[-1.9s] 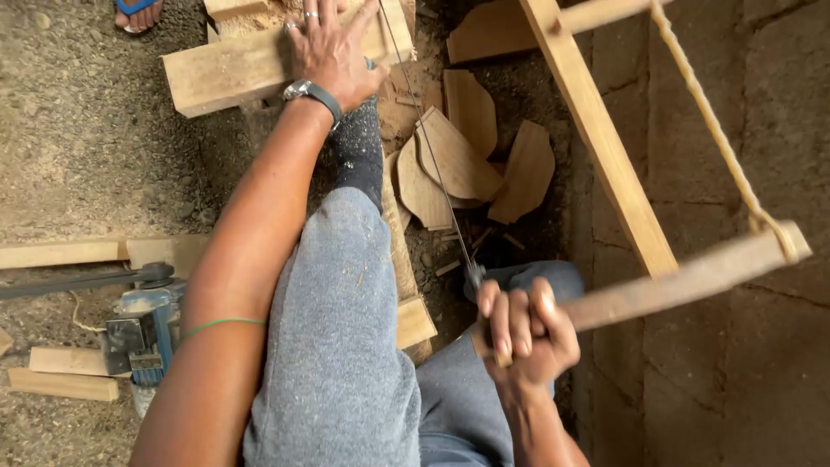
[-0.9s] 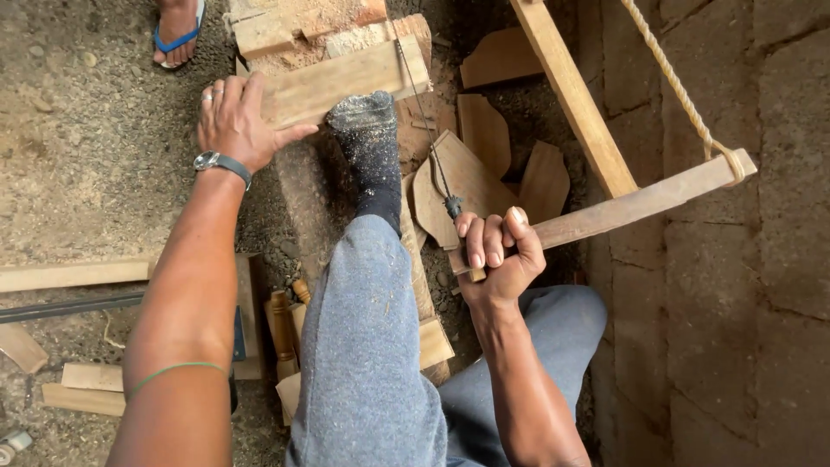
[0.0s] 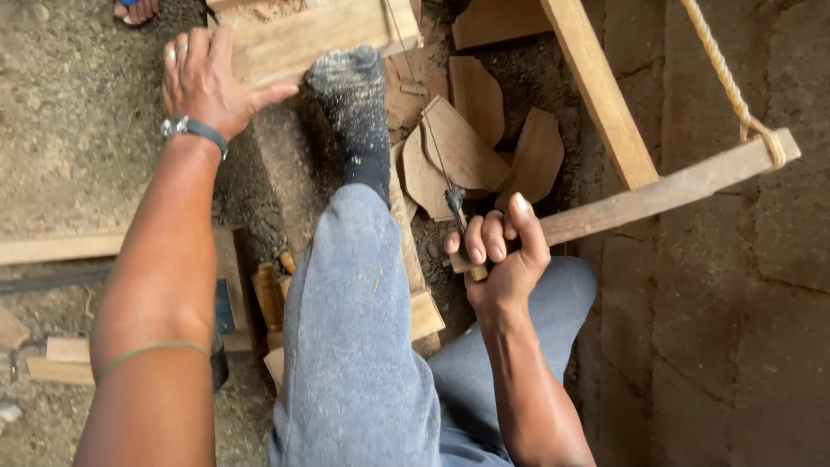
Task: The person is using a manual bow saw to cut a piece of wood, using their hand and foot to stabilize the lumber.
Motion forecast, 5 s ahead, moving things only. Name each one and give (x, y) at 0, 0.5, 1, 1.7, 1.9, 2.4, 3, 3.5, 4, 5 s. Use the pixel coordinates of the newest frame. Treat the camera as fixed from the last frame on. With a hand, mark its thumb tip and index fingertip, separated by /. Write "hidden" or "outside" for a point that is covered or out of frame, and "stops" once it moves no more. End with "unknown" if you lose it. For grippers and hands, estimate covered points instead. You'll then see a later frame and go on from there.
wooden bow saw: (600, 97) (610, 111) (617, 141) (596, 75) (586, 75) (596, 127) (619, 140) (578, 61) (598, 132) (580, 44)
right hand: (524, 199)/(519, 237) (553, 241)/(558, 209) (567, 268)/(538, 306) (524, 137)/(489, 181) (525, 163)/(496, 202) (558, 271)/(533, 313) (580, 317)/(553, 359) (509, 136)/(489, 175) (548, 255)/(527, 302) (505, 120)/(491, 149)

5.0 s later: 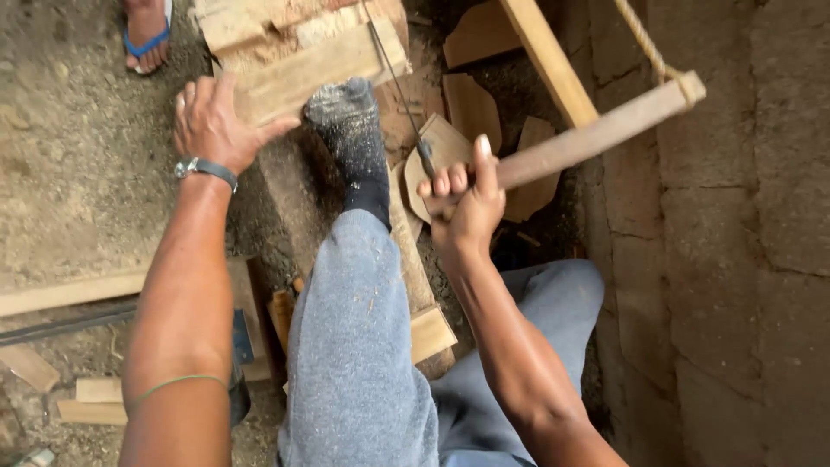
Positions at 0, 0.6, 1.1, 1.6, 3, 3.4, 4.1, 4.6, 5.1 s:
wooden bow saw: (551, 67) (545, 61) (585, 140) (568, 103) (535, 54) (588, 126) (560, 135) (579, 143) (668, 156)
short wooden plank: (301, 78) (304, 87) (305, 92) (311, 97) (305, 92) (318, 97) (298, 104) (287, 64) (300, 95)
left hand: (300, 121)/(233, 73) (304, 129)/(241, 89) (307, 135)/(241, 88) (313, 139)/(255, 106) (312, 140)/(257, 105) (317, 141)/(248, 89) (297, 145)/(232, 96) (286, 109)/(226, 57) (276, 124)/(249, 79)
right hand: (488, 144)/(478, 171) (487, 149)/(478, 173) (571, 324)/(551, 369) (530, 237)/(518, 271) (536, 208)/(522, 222) (541, 241)/(530, 274) (528, 257)/(519, 287) (571, 338)/(561, 368) (609, 334)/(594, 351)

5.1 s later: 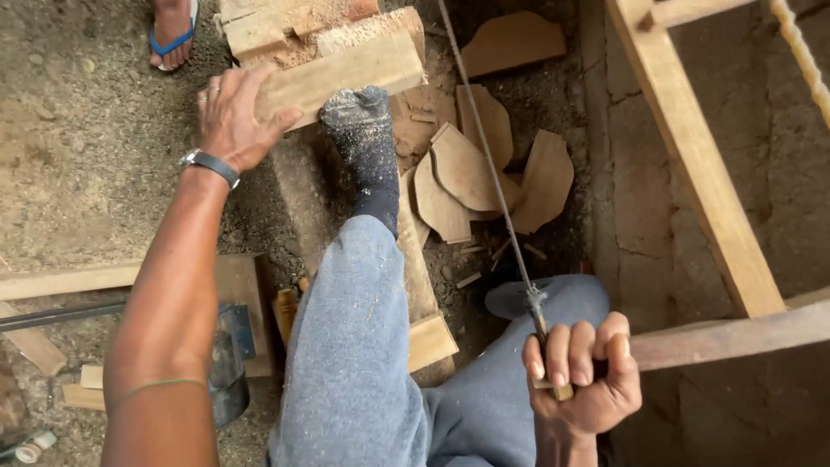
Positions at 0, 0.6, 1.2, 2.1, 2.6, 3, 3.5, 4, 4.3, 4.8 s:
wooden bow saw: (696, 158) (622, 158) (573, 94) (621, 166) (568, 70) (568, 78) (602, 158) (585, 111) (611, 162) (588, 112)
short wooden plank: (322, 84) (307, 94) (306, 95) (306, 92) (299, 78) (315, 93) (324, 98) (318, 93) stops
left hand: (297, 112)/(272, 66) (397, 92)/(383, 31) (403, 91)/(386, 27) (403, 80)/(368, 32) (396, 95)/(355, 3) (274, 142)/(262, 79) (282, 136)/(268, 82) (279, 136)/(264, 81) stops
right hand: (625, 335)/(609, 352) (581, 337)/(571, 362) (519, 189)/(510, 245) (568, 309)/(563, 334) (507, 158)/(495, 184) (506, 175)/(501, 201) (555, 298)/(553, 333) (525, 222)/(521, 251) (572, 337)/(566, 359) (528, 225)/(524, 251)

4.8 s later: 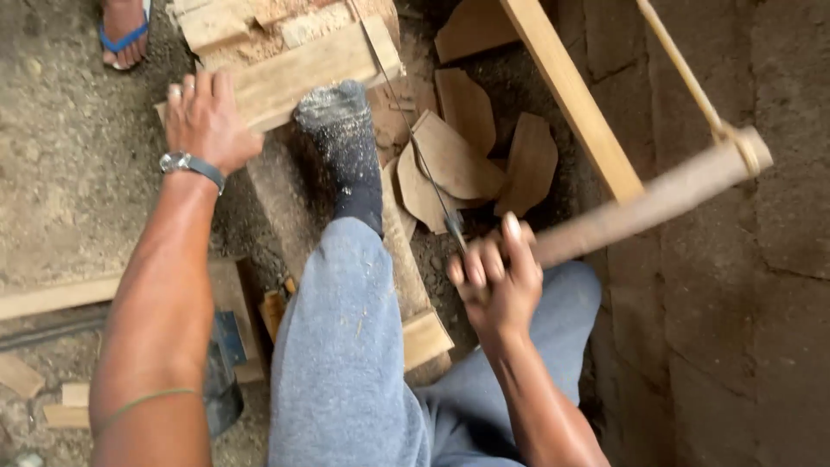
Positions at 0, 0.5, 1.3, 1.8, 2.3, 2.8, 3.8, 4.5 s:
wooden bow saw: (573, 101) (569, 106) (563, 106) (610, 185) (566, 81) (599, 178) (561, 80) (670, 100)
left hand: (247, 132)/(222, 77) (241, 126)/(217, 64) (247, 135)/(226, 74) (251, 133)/(226, 78) (245, 131)/(225, 75) (257, 127)/(231, 73) (275, 76)/(241, 109) (258, 106)/(237, 87)
right hand: (515, 222)/(513, 250) (509, 198)/(503, 220) (494, 189)/(487, 208) (569, 369)/(567, 395) (483, 161)/(478, 189) (565, 362)/(562, 364) (567, 204)/(561, 227) (641, 277)/(626, 299)

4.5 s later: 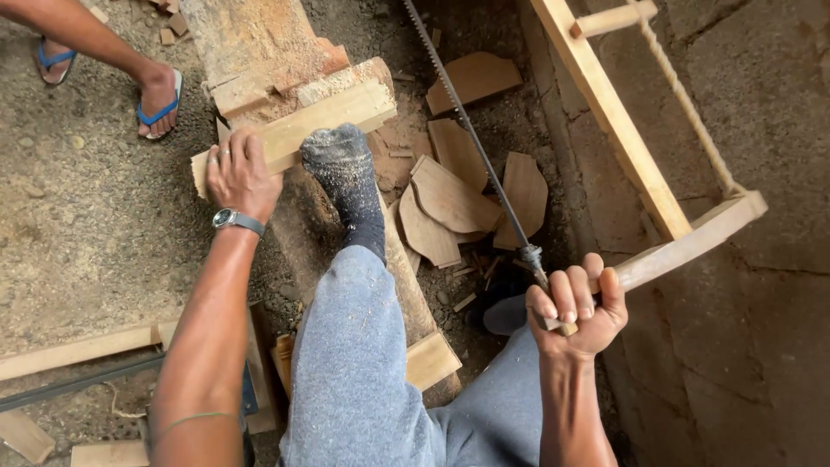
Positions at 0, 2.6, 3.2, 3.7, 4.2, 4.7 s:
wooden bow saw: (612, 119) (532, 135) (542, 163) (517, 121) (564, 172) (518, 118)
short wooden plank: (293, 136) hidden (286, 152) (288, 148) stops
right hand: (613, 272)/(604, 294) (471, 210)/(474, 229) (531, 308)/(526, 337) (487, 224)/(486, 243) (552, 351)/(549, 371) (480, 224)/(477, 245)

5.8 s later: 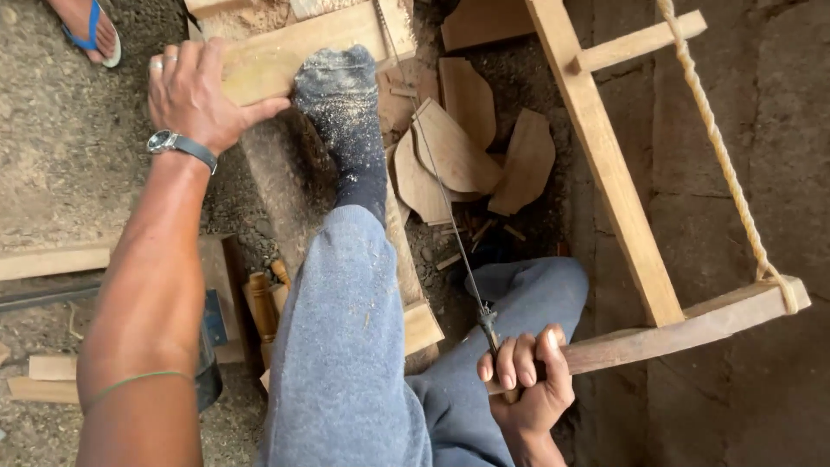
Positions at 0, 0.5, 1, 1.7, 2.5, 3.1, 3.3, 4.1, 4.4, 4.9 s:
wooden bow saw: (604, 156) (568, 47) (611, 163) (580, 101) (575, 65) (558, 49) (564, 45) (564, 104) (577, 68) (674, 113)
short wooden plank: (288, 62) (290, 52) (292, 60) (288, 53) (292, 51) (290, 62) (290, 55) (294, 62) (287, 53) (264, 63)
left hand: (291, 104)/(219, 44) (290, 103)/(215, 36) (292, 103)/(221, 37) (289, 101)/(216, 42) (290, 101)/(219, 39) (292, 106)/(221, 46) (292, 109)/(220, 44) (296, 114)/(231, 39) (252, 94)/(239, 57) (235, 78)/(204, 49)
right hand: (553, 332)/(547, 354) (496, 132)/(489, 154) (558, 349)/(553, 369) (515, 231)/(511, 264) (505, 185)/(502, 213) (484, 135)/(479, 157) (486, 126)/(478, 162) (518, 249)/(515, 275) (555, 226)/(550, 247) (592, 297)/(588, 312)

